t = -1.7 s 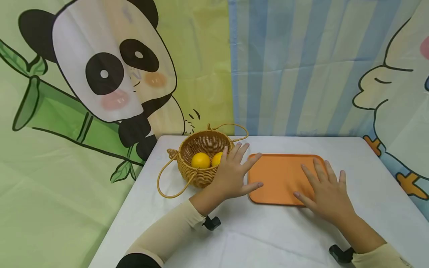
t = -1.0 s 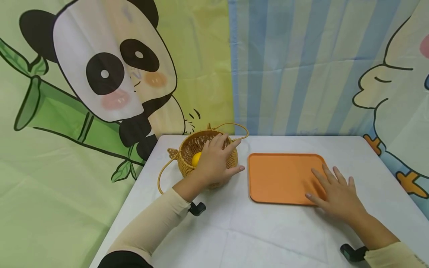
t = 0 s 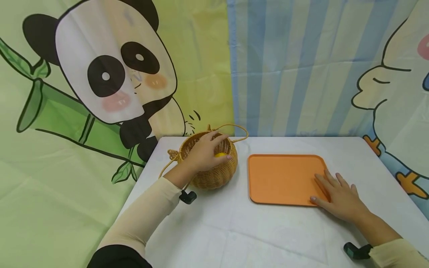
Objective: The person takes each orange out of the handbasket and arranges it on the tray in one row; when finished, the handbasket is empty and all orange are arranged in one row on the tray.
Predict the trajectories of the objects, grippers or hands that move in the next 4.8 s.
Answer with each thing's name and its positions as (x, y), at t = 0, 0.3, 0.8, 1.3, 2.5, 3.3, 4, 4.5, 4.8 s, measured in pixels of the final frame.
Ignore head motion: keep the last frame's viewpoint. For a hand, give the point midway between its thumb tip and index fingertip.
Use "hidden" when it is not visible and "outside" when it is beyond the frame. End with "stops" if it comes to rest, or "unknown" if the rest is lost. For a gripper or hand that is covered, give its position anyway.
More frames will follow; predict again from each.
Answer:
left hand: (229, 146) (226, 143) (223, 150) (220, 155) (223, 157) (223, 160) (223, 158) (219, 155) (217, 153)

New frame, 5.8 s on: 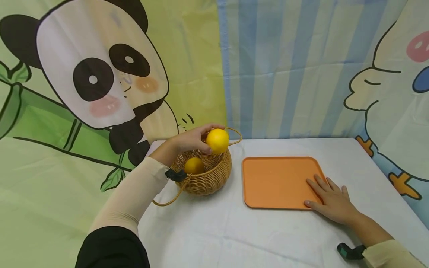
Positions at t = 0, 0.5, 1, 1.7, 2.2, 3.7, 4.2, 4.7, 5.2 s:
yellow-orange orange fruit: (217, 141) (229, 132) (240, 134) (256, 146) (259, 153) (261, 164) stops
left hand: (217, 139) (229, 130) (240, 132) (257, 142) (261, 151) (264, 162) (264, 159) stops

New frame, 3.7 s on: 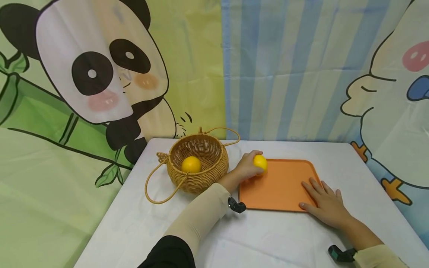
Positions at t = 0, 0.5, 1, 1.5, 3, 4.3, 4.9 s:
left hand: (261, 163) (261, 160) (262, 160) (262, 159) (265, 158) (269, 149) (264, 144)

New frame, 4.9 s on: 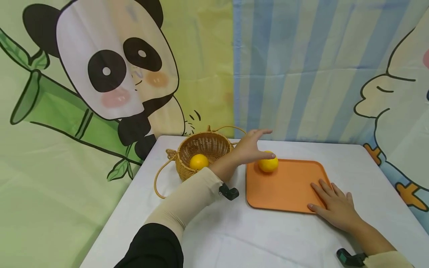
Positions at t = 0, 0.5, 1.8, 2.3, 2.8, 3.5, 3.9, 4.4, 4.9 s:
yellow-orange orange fruit: (199, 164) (199, 164) (199, 164) (199, 164) (199, 164) (203, 163) (205, 163) (205, 163) (209, 161)
left hand: (273, 144) (264, 147) (227, 137) (219, 147) (213, 155) (210, 163) (208, 165) (208, 164) (212, 161)

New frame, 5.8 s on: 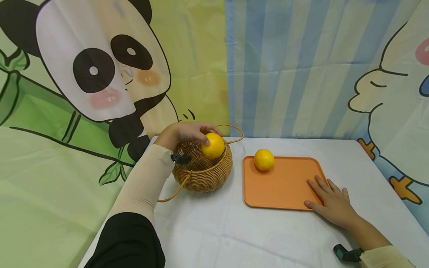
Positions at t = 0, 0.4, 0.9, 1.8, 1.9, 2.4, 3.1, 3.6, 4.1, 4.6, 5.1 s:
yellow-orange orange fruit: (213, 146) (228, 141) (254, 141) (296, 155) (298, 156) (303, 160) (303, 167) (304, 163) stops
left hand: (214, 141) (229, 136) (256, 135) (300, 151) (302, 151) (309, 157) (312, 165) (310, 156) stops

